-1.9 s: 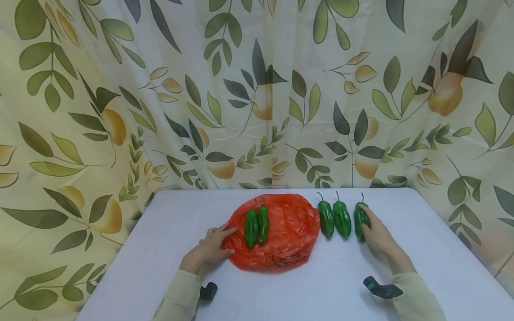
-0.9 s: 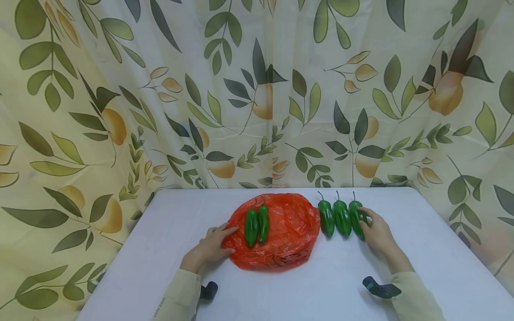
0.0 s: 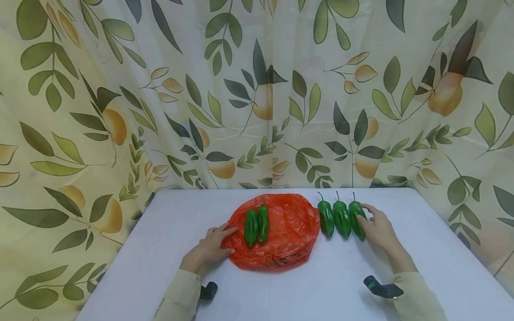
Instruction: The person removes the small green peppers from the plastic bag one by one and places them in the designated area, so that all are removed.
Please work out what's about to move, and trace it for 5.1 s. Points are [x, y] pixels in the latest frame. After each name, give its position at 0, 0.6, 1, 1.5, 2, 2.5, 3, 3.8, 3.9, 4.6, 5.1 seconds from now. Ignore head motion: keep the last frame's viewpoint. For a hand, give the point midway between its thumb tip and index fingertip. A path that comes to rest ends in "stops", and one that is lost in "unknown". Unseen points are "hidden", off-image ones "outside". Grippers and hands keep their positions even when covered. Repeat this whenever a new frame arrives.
right hand: [368, 210] [361, 206] [353, 204] [340, 204] [326, 209] [317, 208] [299, 218] [282, 221] [279, 222] [269, 227] [272, 223]

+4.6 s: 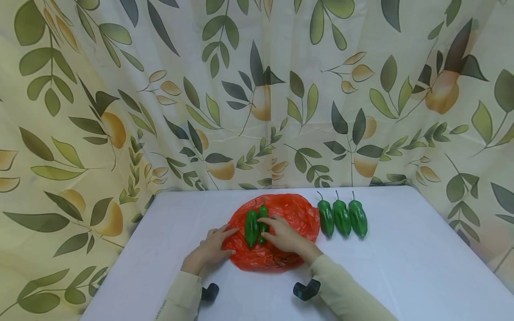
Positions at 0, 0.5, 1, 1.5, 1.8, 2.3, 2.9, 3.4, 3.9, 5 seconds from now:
small green pepper: [263, 224] [266, 223] [265, 224] [266, 221] [270, 217] [274, 217] [284, 222] [290, 228] [297, 229] [312, 218]
right hand: [269, 227] [272, 223] [271, 224] [275, 221] [277, 212] [279, 214] [289, 217] [293, 222] [300, 224] [316, 215]

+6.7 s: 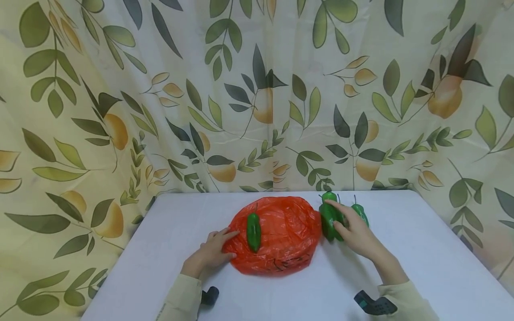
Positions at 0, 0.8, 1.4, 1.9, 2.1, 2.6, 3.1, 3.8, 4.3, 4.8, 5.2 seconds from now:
small green pepper: [334, 215] [350, 213] [358, 211] [367, 212] [371, 210] [374, 217] [379, 221] [380, 226] [379, 226] stops
right hand: [339, 211] [354, 208] [363, 207] [371, 208] [374, 207] [381, 209] [387, 212] [387, 219] stops

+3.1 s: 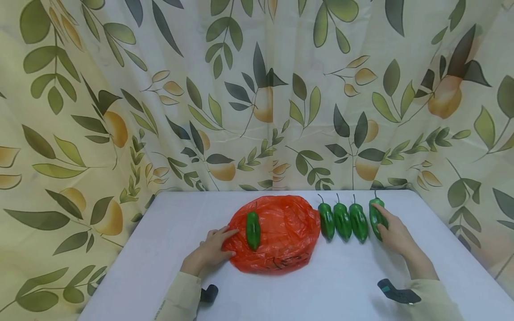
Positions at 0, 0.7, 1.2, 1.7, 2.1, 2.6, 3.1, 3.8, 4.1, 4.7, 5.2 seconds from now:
right hand: [385, 212] [386, 218] [386, 219] [386, 220] [385, 219] [387, 215] [377, 209] [362, 208] [355, 209] [333, 216] [312, 224]

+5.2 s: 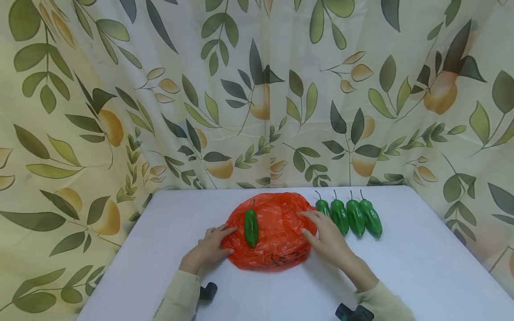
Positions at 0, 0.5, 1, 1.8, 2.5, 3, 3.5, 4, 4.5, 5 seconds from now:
small green pepper: [251, 228] [251, 228] [251, 228] [251, 228] [250, 228] [254, 228] [258, 224] [270, 219] [272, 220] [281, 219]
right hand: [310, 221] [282, 226] [269, 229] [260, 230] [256, 234] [260, 231] [264, 226] [276, 213] [278, 214] [287, 213]

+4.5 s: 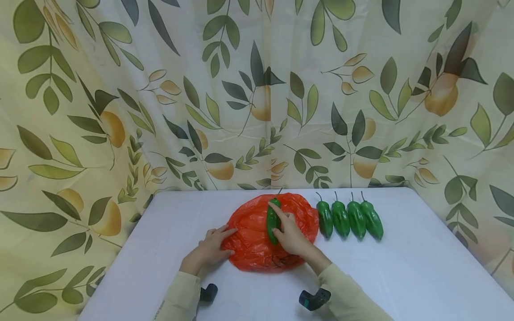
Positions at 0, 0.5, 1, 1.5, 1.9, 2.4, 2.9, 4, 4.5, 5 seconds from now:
small green pepper: [273, 221] [281, 221] [300, 222] [318, 220] [333, 215] [350, 209] [365, 206] [387, 207] [394, 211] [392, 218]
right hand: [279, 215] [287, 214] [305, 216] [324, 213] [339, 208] [356, 205] [371, 202] [394, 204] [403, 209] [401, 214]

